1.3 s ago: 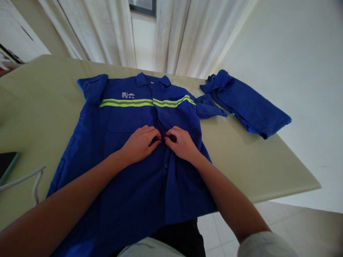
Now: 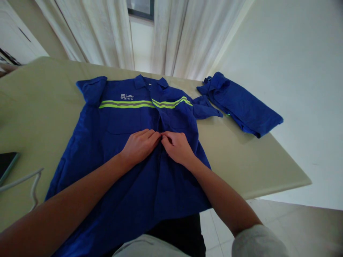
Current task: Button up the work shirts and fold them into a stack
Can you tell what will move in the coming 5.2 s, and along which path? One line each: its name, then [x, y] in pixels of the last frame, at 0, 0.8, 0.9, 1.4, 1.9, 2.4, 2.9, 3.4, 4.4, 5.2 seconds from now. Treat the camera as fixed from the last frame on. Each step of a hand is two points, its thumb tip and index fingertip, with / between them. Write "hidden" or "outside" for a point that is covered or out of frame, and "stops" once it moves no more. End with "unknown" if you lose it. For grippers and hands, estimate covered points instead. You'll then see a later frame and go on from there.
blue work shirt with reflective stripe: [144, 144] [143, 144] [143, 144] [143, 144] [143, 145] [143, 144] [143, 144] [144, 145] [145, 169] [146, 168]
right hand: [163, 137]/[158, 140] [163, 136]/[160, 136] [162, 138]/[160, 136] [163, 137]/[161, 137] [161, 138]/[161, 137] [161, 142]/[160, 141] [160, 137]/[162, 138] [161, 138]/[162, 137] [169, 137]/[165, 140] [166, 140]/[164, 139]

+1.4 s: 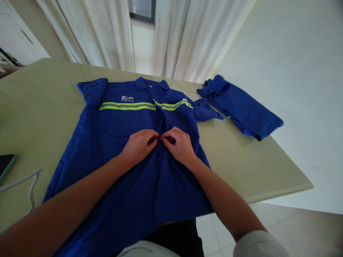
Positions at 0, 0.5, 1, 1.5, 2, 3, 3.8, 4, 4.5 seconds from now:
blue work shirt with reflective stripe: [144, 146] [143, 146] [143, 146] [143, 146] [144, 147] [145, 172] stops
right hand: [163, 139]/[161, 138] [161, 140]/[161, 139] [162, 144]/[160, 143] [160, 139]/[162, 140] [161, 139]/[162, 139] [170, 138]/[165, 142] [166, 141]/[164, 141] [160, 146]/[159, 141] [161, 141]/[159, 140]

